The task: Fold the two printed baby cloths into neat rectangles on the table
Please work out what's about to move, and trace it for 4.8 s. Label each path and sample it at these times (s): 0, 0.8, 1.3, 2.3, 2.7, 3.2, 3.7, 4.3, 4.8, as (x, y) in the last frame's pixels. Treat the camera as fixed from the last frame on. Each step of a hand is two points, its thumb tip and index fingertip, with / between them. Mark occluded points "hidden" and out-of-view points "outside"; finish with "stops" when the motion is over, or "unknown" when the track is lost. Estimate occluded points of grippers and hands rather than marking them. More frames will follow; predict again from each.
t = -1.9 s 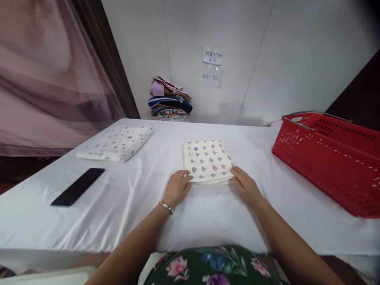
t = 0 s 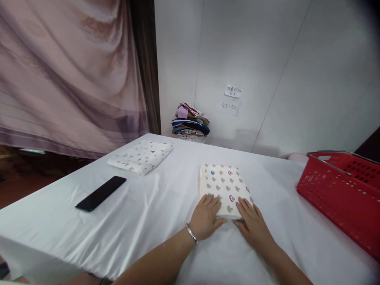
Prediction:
cream mushroom-print baby cloth: (224, 188) (227, 189) (234, 193) (233, 191) (231, 187) (225, 184) stops
left hand: (226, 221)/(224, 205) (209, 185)/(201, 182) (218, 196)/(215, 192) (217, 183)/(219, 189) (221, 185)/(220, 184) (205, 185)/(209, 187) (199, 182)/(198, 177) (197, 181)/(201, 180) (199, 182)/(201, 179)
right hand: (237, 220)/(235, 203) (240, 185)/(248, 182) (242, 180)/(247, 174) (241, 179)/(241, 180) (238, 171)/(238, 169) (211, 184)/(212, 177) (212, 183)/(213, 178) (210, 189)/(209, 180) (208, 190)/(208, 185)

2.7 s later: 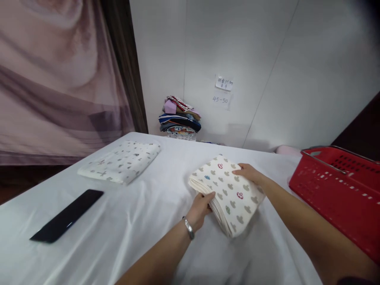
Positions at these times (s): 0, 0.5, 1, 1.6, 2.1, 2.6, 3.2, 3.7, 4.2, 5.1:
left hand: (216, 193)/(215, 190) (198, 193)/(203, 194) (191, 189)/(191, 182) (189, 187)/(194, 185) (192, 189)/(194, 185) (192, 187)/(194, 185) (192, 188)/(194, 186) (191, 191)/(196, 187) (197, 193)/(199, 194) (204, 197)/(207, 198)
right hand: (233, 172)/(233, 170) (206, 189)/(206, 181) (206, 189)/(206, 181) (205, 196)/(203, 185) (202, 198)/(202, 192) (204, 196)/(203, 197) (202, 195)/(202, 196) (199, 196)/(199, 196) (215, 209)/(213, 205) (235, 225)/(223, 212)

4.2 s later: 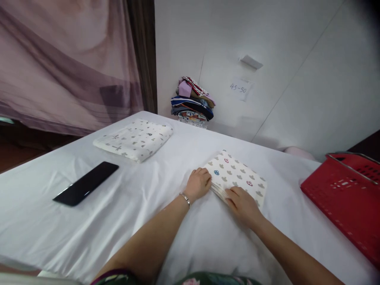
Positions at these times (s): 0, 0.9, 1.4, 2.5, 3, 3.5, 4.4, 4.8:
left hand: (210, 180)/(212, 181) (219, 185)/(220, 186) (221, 188)/(222, 189) (218, 186)/(220, 186) (220, 187)/(222, 186) (218, 185)/(220, 188) (217, 182)/(216, 184) (212, 178)/(213, 179)
right hand: (228, 198)/(225, 194) (247, 216)/(236, 202) (251, 220)/(239, 207) (233, 194)/(231, 199) (236, 195)/(232, 198) (232, 199)/(229, 196) (237, 211)/(233, 195) (227, 214)/(226, 192)

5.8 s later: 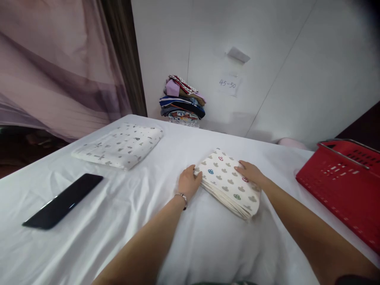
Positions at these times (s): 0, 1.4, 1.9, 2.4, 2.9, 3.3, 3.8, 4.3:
cream mushroom-print baby cloth: (228, 181) (235, 178) stops
left hand: (200, 173)/(195, 166) (203, 182)/(204, 180) (201, 183)/(204, 180) (203, 186)/(206, 181) (204, 180)/(205, 183) (202, 181)/(204, 181) (205, 188)/(208, 185) (205, 184)/(204, 184)
right hand: (236, 167)/(239, 161) (217, 175)/(217, 165) unknown

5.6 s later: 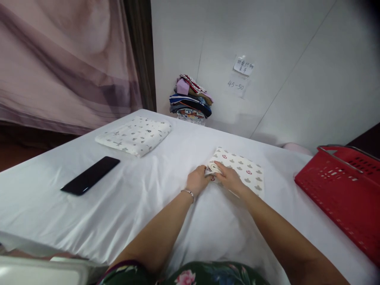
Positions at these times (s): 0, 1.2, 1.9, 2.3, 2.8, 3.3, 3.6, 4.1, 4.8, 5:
cream mushroom-print baby cloth: (236, 172) (233, 172) (233, 172) (233, 172) (233, 172) (225, 171) stops
left hand: (209, 176)/(206, 170) (205, 171)/(203, 174) (205, 168)/(205, 164) (217, 153)/(212, 155) (217, 153)/(211, 158) (203, 154)/(198, 161) stops
right hand: (218, 174)/(214, 163) (218, 182)/(218, 170) (233, 178)/(234, 170) (245, 166)/(249, 160) (249, 163)/(252, 162) (243, 162)/(246, 159) (246, 171)/(248, 171) (246, 169)/(242, 169) unknown

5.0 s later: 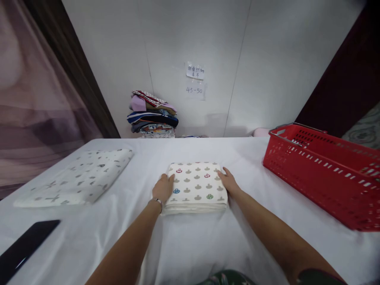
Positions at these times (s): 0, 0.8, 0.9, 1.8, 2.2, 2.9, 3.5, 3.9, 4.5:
left hand: (173, 175)/(168, 179) (228, 201)/(223, 193) (224, 198)/(221, 194) (225, 194)/(220, 194) (217, 192)/(216, 196) (223, 192)/(219, 199) (187, 178)/(180, 171) (213, 178)/(205, 178) (217, 184)/(215, 190)
right hand: (219, 171)/(223, 168) (225, 186)/(227, 189) (225, 186)/(227, 188) (226, 187)/(228, 190) (225, 188)/(229, 191) (223, 187)/(226, 193) (228, 187)/(232, 189) (222, 183)/(224, 187) (220, 178)/(221, 180)

